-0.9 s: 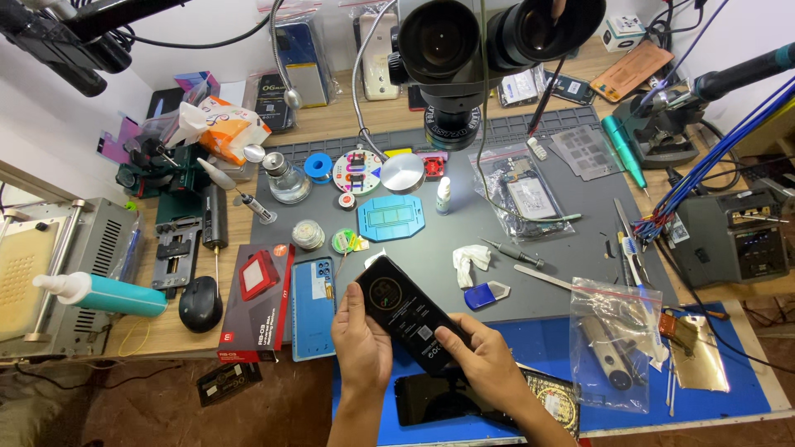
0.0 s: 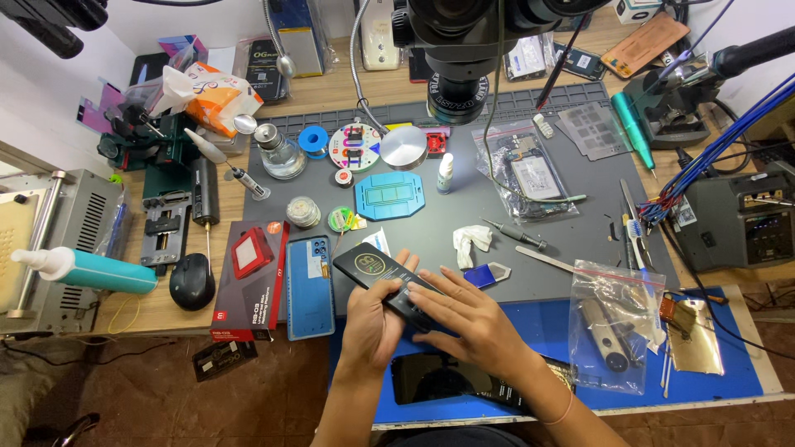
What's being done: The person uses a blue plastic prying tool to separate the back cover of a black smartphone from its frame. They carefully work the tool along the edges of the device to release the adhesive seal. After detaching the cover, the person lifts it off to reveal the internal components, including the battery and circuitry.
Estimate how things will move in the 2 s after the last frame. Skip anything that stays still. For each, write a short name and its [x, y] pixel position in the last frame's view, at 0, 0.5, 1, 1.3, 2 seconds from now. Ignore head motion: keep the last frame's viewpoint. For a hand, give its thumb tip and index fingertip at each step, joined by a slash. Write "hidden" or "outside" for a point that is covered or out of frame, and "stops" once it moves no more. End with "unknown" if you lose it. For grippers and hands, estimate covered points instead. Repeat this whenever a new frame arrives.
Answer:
black smartphone with gold-printed screen protector: [395, 291] [393, 289] [393, 285] [407, 298] [415, 299]
left hand: [399, 284]/[388, 251] [401, 292]/[398, 255] [364, 263]/[378, 242] [379, 268]/[394, 248] [383, 203]/[397, 241]
right hand: [414, 336]/[412, 298] [429, 333]/[410, 311] [423, 348]/[407, 324] [441, 309]/[435, 275] [427, 310]/[404, 327]

